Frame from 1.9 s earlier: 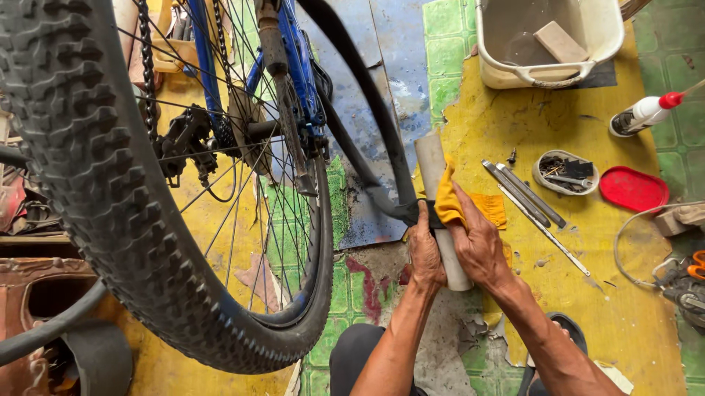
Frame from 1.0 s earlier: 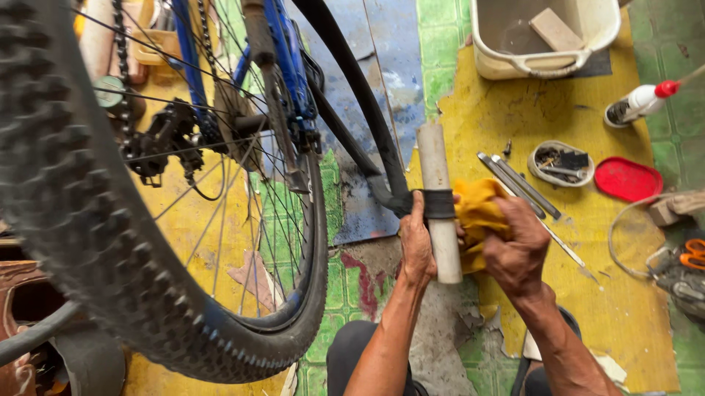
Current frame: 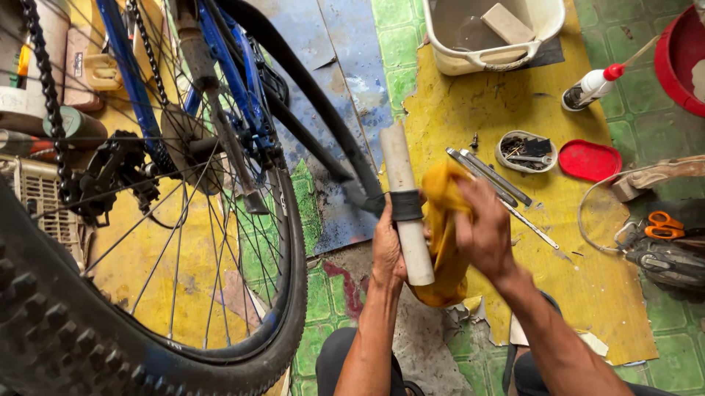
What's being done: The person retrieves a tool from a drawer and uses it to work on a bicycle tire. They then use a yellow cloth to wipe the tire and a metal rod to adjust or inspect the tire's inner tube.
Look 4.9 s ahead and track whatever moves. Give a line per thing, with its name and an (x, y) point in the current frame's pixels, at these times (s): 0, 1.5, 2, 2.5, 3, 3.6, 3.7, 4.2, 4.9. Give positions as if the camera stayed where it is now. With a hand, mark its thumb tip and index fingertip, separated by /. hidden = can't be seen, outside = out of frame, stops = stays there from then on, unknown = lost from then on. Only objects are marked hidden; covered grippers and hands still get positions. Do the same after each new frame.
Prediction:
yellow cloth: (444, 233) (437, 254) (433, 225) (433, 214) (399, 288) stops
short white plastic pipe: (407, 205) (409, 212) (408, 209) (409, 210) (388, 206) (398, 207) (399, 206) (396, 206) (404, 210)
thin white metal blade: (518, 216) (518, 216) (518, 216) (518, 216) (518, 216) (494, 216) (488, 211) (428, 204) (419, 211)
left hand: (387, 196)/(417, 202) (389, 203)/(420, 200) (384, 201)/(413, 206) (385, 200)/(417, 211) (366, 198)/(403, 197) (376, 199)/(414, 200) (376, 197)/(413, 198) (379, 199)/(411, 200) (392, 203)/(417, 207)
right hand: (453, 216)/(433, 199) (443, 237)/(417, 231) (446, 220)/(432, 197) (436, 202)/(431, 195) (466, 227)/(465, 217) (494, 213)/(498, 212) (489, 209)/(490, 201) (441, 206)/(440, 198) (445, 194)/(430, 196)

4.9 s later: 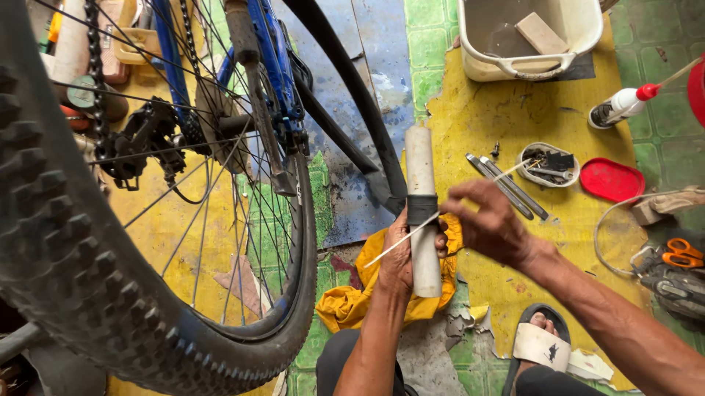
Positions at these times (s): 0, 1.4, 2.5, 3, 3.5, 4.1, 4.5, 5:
short white plastic pipe: (423, 211) (407, 205) (409, 203) (409, 206) (419, 207) stops
black bicycle inner tube: (377, 128) (368, 130) (360, 123) (366, 126) (367, 126) (361, 125) (362, 125) (368, 129)
thin white metal blade: (447, 210) (529, 226) (471, 201) (448, 197) (457, 191) (467, 198) (468, 185) (466, 182)
left hand: (412, 202)/(437, 209) (383, 194)/(421, 199) (385, 194)/(423, 200) (387, 196)/(425, 201) (394, 199)/(427, 203) (396, 200)/(427, 209) (397, 200)/(430, 206) (397, 200)/(432, 201)
right hand: (468, 198)/(453, 198) (526, 238)/(527, 231) (473, 211)/(473, 202) (456, 200)/(445, 196) (467, 196)/(453, 194) (465, 201)/(454, 197) (464, 198)/(452, 194) (457, 196)/(449, 193)

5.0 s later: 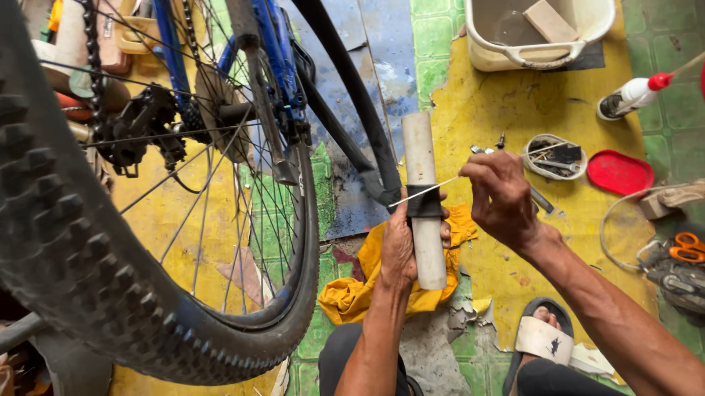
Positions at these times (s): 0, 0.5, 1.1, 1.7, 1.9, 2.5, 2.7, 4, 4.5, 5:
thin white metal blade: (471, 174) (471, 173) (455, 197) (461, 192) (459, 193) (453, 197) (461, 191) (481, 173) (480, 172) (474, 175)
right hand: (462, 188)/(454, 185) (465, 187)/(454, 186) (458, 190)/(451, 188) (465, 188)/(453, 187) (471, 189)/(454, 186) (465, 188)/(448, 189) (469, 188)/(454, 188) (477, 185)/(463, 184) (476, 186)/(461, 187) (471, 190)/(456, 188)

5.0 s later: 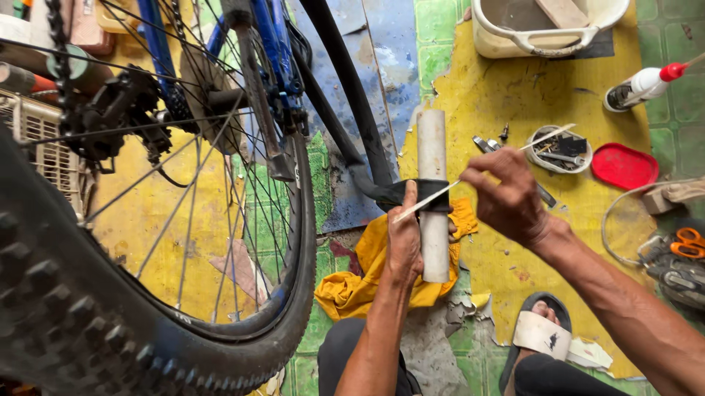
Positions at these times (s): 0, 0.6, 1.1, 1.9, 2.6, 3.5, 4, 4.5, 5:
thin white metal blade: (481, 171) (481, 177) (484, 171) (486, 176) (472, 181) (469, 166) (474, 163) (477, 170) (465, 186)

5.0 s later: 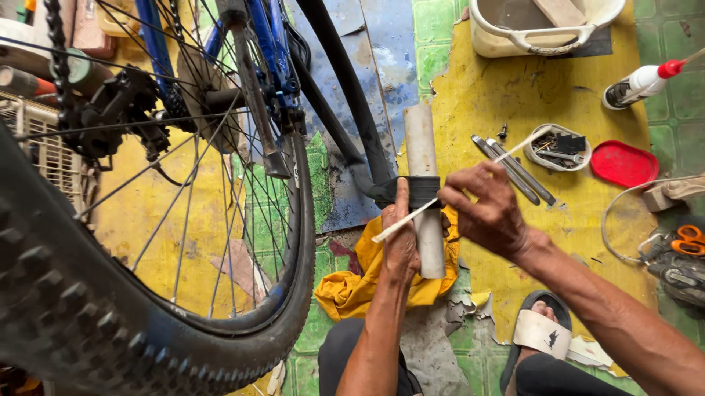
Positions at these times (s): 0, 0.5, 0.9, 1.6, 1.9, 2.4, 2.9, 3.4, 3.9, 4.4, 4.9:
short white plastic pipe: (424, 191) (416, 193) (413, 193) (415, 194) (421, 194) (417, 200) (385, 217) (385, 189) stops
black bicycle inner tube: (360, 109) (361, 107) (366, 107) (368, 107) (371, 107) (357, 106) (332, 114) (340, 81) (337, 82) (339, 83) (344, 84)
thin white metal blade: (463, 184) (456, 175) (444, 191) (448, 189) (456, 186) (464, 166) (407, 164) (424, 142) (419, 165) (413, 184) (426, 153)
left hand: (400, 183)/(433, 192) (390, 185)/(429, 188) (391, 183)/(428, 189) (394, 183)/(430, 190) (400, 184)/(436, 190) (392, 190)/(431, 195) (356, 207)/(399, 207) (357, 182)/(399, 181) (361, 181)/(402, 181) (362, 184)/(398, 182) (367, 185)/(401, 183)
right hand: (468, 181)/(453, 182) (460, 180)/(448, 180) (458, 184)/(443, 184) (464, 180)/(450, 180) (469, 183)/(450, 182) (465, 183)/(444, 183) (416, 182)/(398, 186) (425, 164)/(406, 166) stops

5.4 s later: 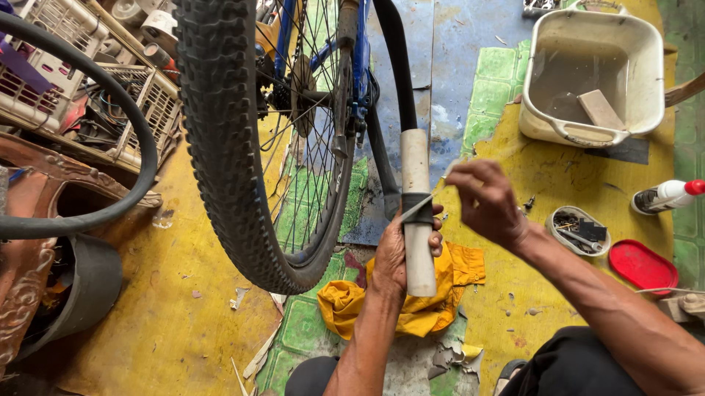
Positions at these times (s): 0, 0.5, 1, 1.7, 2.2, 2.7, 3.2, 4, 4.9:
black bicycle inner tube: (408, 117) (402, 117) (394, 119) (396, 121) (393, 119) (398, 118) stops
thin white metal blade: (456, 183) (446, 198) (441, 206) (461, 180) (458, 182) (453, 188) (456, 189) (456, 191) (451, 199)

